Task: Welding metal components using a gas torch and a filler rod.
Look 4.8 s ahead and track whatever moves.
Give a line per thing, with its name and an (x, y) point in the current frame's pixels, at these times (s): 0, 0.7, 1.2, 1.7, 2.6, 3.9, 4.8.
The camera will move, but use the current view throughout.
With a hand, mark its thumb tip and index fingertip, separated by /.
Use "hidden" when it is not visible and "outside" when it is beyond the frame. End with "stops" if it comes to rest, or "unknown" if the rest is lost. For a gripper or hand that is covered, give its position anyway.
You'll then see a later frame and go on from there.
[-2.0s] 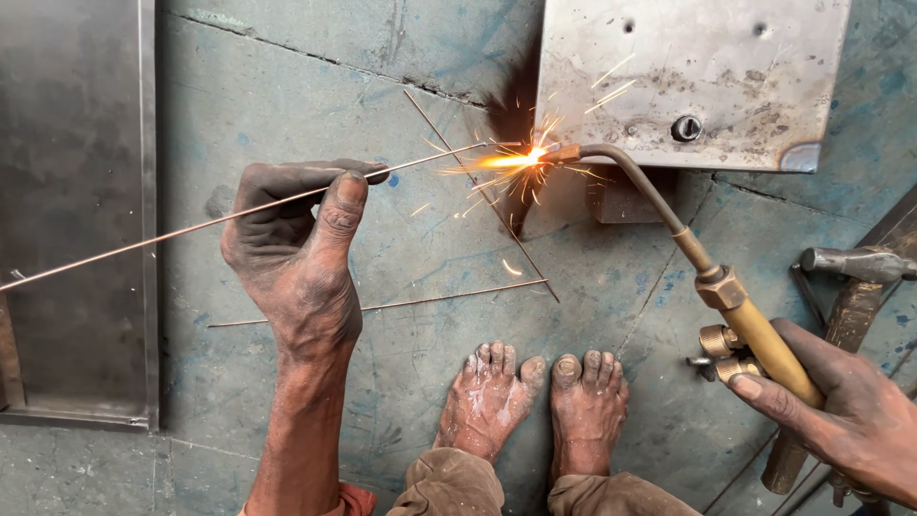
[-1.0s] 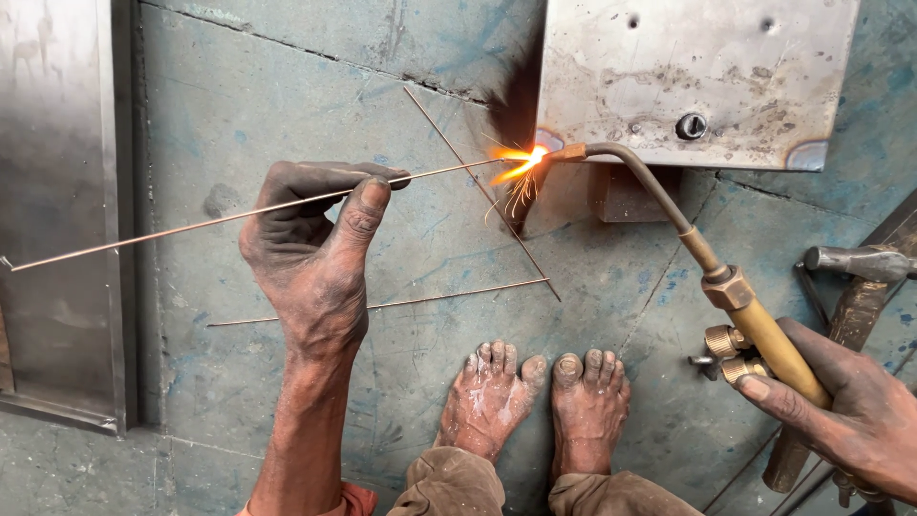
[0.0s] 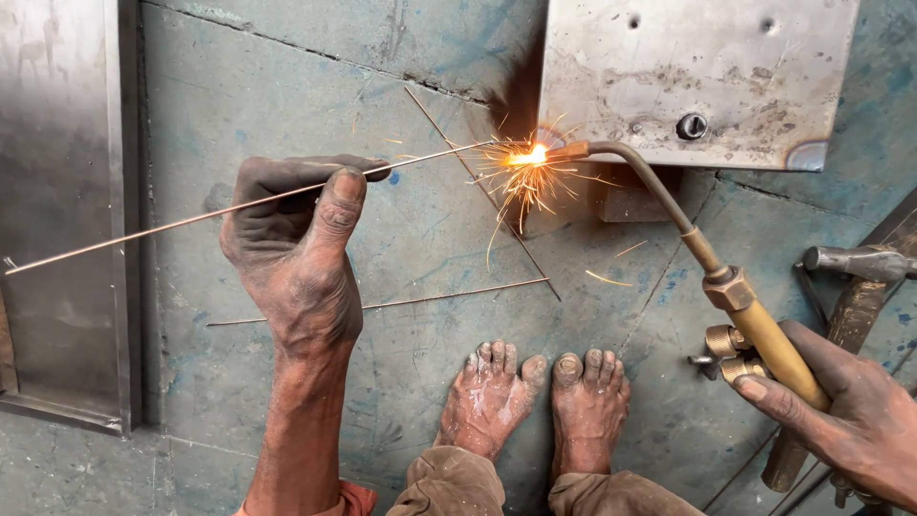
thin copper filler rod: (246, 209) (261, 204) (255, 206) (242, 226) (251, 229) (266, 224) (286, 216)
left hand: (356, 181)/(334, 192) (356, 183)/(338, 197) (355, 184)/(337, 195) (383, 195)/(363, 191) (382, 196)/(362, 192) (356, 188)/(339, 198) (354, 189)/(336, 203)
right hand: (741, 385)/(764, 370) (746, 385)/(770, 378) (747, 387)/(769, 377) (754, 380)/(760, 342) (745, 376)/(752, 348) (734, 382)/(749, 360) (735, 381)/(749, 361)

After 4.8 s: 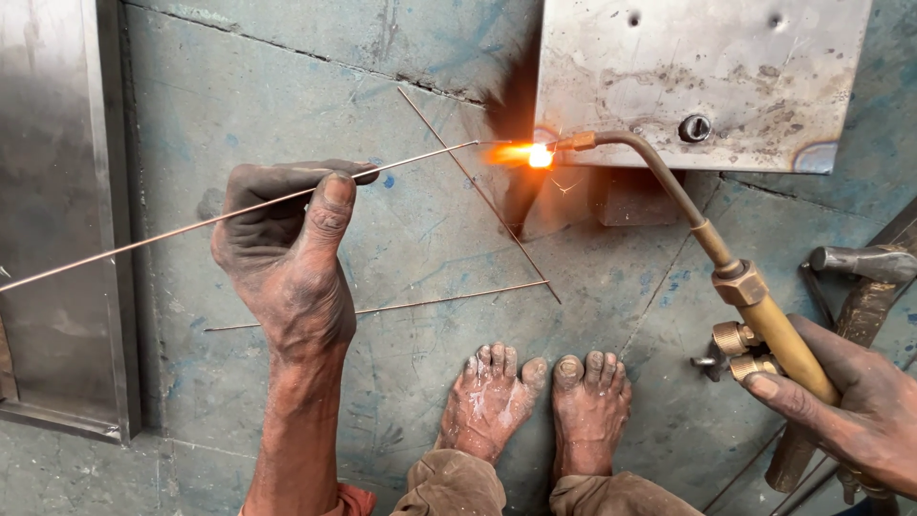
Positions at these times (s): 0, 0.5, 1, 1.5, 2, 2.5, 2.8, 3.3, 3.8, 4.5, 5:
brass gas welding torch: (751, 298) (764, 301) (753, 301) (748, 257) (816, 274) (892, 282) outside outside (877, 225) (709, 110) (705, 177)
thin copper filler rod: hidden hidden hidden hidden hidden (662, 438) (550, 325) (484, 366) stops
thin copper filler rod: (480, 195) (480, 195) (480, 195) (480, 195) (480, 195) (480, 195) (487, 196) (507, 190) stops
left hand: (346, 183)/(328, 197) (338, 183)/(321, 194) (339, 178)/(321, 193) (316, 168)/(285, 168) (131, 266)/(123, 259) (473, 250)/(502, 203) (405, 217)/(416, 196) (461, 248)/(468, 210) (582, 289)/(626, 242) (827, 352)/(796, 290) (783, 379)/(748, 322)
right hand: (746, 378)/(761, 357) (759, 380)/(767, 339) (752, 380)/(769, 361) (750, 343)/(762, 323) (847, 348)/(804, 315) (866, 349)/(811, 322) (612, 299)/(633, 275) (623, 279)/(644, 253) unknown

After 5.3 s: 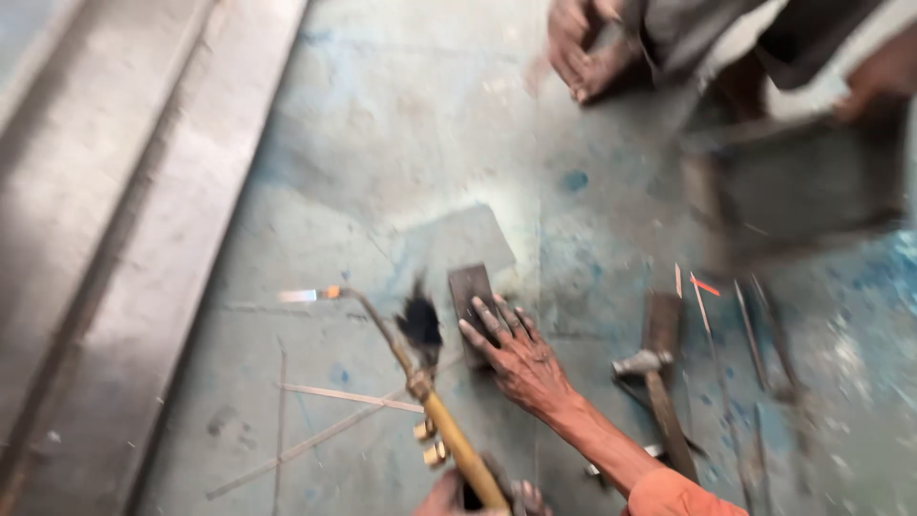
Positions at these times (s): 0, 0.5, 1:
brass gas welding torch: (426, 396) (414, 362) (445, 351)
dark rectangular metal block: (474, 308) (474, 232) (474, 232)
ball-peen hammer with wooden handle: (665, 416) (724, 366) (777, 322)
left hand: (503, 495)/(500, 461) (488, 485)/(486, 459) (513, 477)/(510, 454)
right hand: (496, 369)/(471, 322) (553, 331)/(586, 288) (687, 379)/(723, 349)

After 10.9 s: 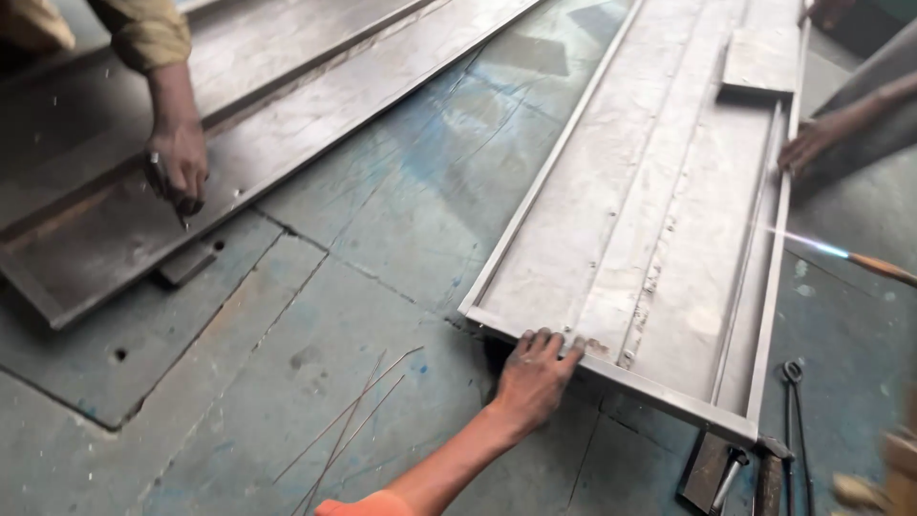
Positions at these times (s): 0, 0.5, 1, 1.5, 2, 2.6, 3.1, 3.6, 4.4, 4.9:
brass gas welding torch: hidden (699, 293) (686, 327) (675, 358) (627, 366) (632, 357) (602, 360) (609, 362) (620, 376) (620, 377)
thin copper filler rod: (345, 409) (345, 409) (345, 409) (339, 382) (366, 346) (368, 316) (379, 314) (388, 313) stops
long ribbed steel door panel: (666, 193) (618, 247) stops
left hand: (554, 372)/(578, 339) (420, 410)/(425, 388) (332, 441)/(326, 421) (329, 423)/(329, 402) (376, 360)/(381, 353) (366, 334)/(365, 333) (397, 333)/(388, 334) stops

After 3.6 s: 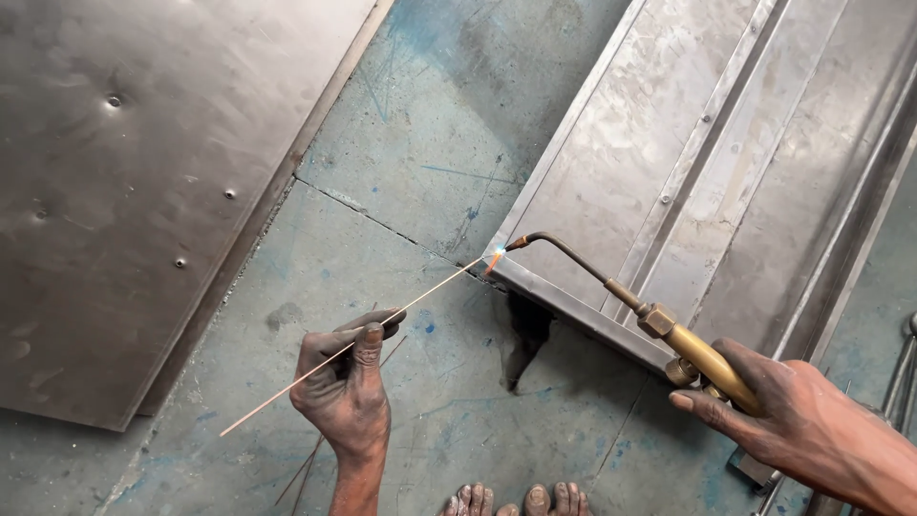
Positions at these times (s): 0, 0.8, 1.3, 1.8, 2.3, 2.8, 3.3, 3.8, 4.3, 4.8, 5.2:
right hand: (679, 409)/(714, 386) (700, 385)/(731, 357) (703, 386)/(722, 359) (695, 389)/(711, 365) (698, 385)/(712, 360) (693, 384)/(707, 364) (696, 390)/(711, 367) (696, 389)/(713, 360) (693, 384)/(714, 364) (697, 385)/(716, 360) (699, 384)/(718, 357)

